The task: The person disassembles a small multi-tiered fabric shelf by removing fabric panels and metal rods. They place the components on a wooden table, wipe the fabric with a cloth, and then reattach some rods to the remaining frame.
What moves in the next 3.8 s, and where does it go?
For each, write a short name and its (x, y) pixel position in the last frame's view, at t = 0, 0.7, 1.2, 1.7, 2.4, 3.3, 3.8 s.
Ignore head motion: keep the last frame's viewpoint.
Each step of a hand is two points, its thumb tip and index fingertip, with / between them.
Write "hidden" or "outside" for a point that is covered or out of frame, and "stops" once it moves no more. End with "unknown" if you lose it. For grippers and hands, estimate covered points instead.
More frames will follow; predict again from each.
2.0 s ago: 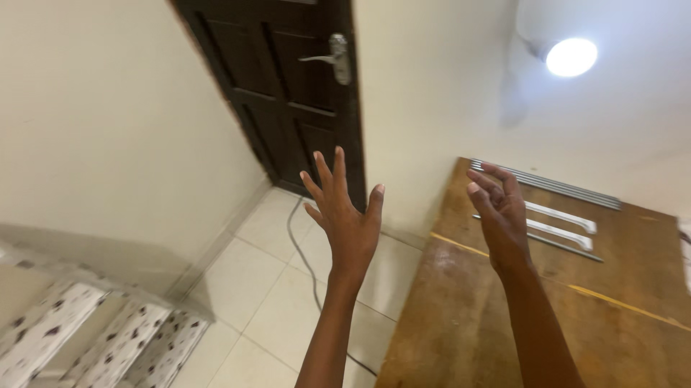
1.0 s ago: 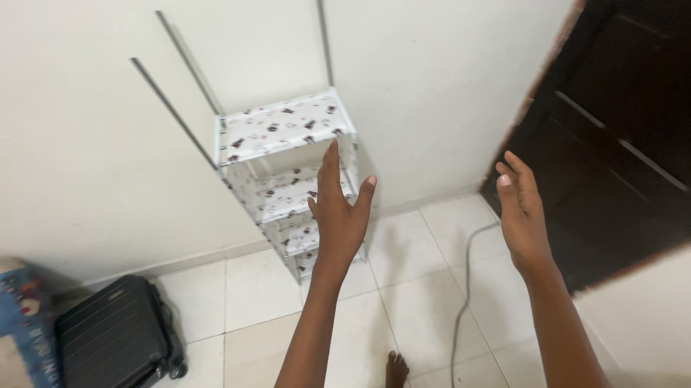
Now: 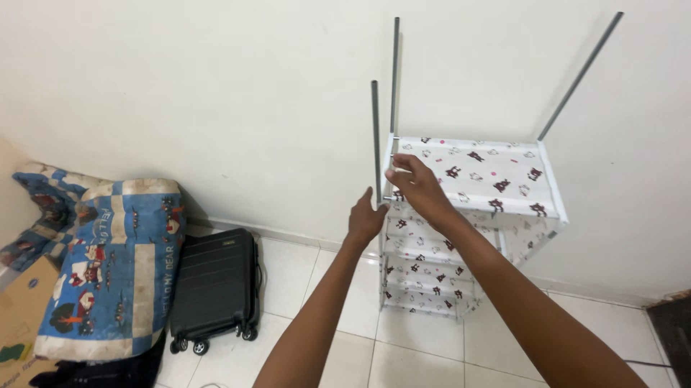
gray metal rod: (377, 141) (373, 143) (444, 99) (465, 157) outside hidden hidden
left hand: (386, 204)/(367, 187) (385, 207)/(381, 202) (372, 155)/(378, 156) (363, 133)/(375, 140) (624, 291)/(623, 286) unknown
right hand: (390, 170)/(393, 160) (357, 143)/(377, 156) (425, 87)/(415, 93) (585, 164)/(577, 159) outside unknown

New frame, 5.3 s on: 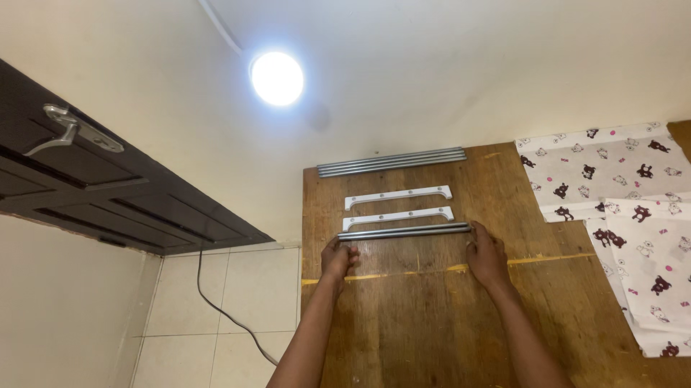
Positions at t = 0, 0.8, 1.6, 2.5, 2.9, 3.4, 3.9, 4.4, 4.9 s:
gray metal rod: (405, 234) (383, 236) (383, 236) hidden hidden hidden hidden hidden hidden
left hand: (347, 251)/(342, 236) (283, 255)/(256, 229) outside unknown
right hand: (472, 246)/(473, 223) (414, 233)/(429, 241) outside outside outside outside outside outside outside

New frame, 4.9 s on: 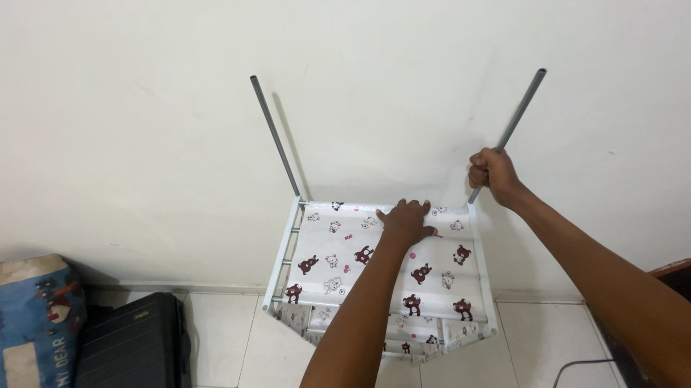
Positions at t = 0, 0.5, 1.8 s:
gray metal rod: (506, 136) (507, 134) outside
left hand: (435, 234)/(428, 206) (438, 235)/(430, 204) (638, 246)/(603, 223)
right hand: (479, 158)/(496, 165) (482, 142)/(500, 160) outside

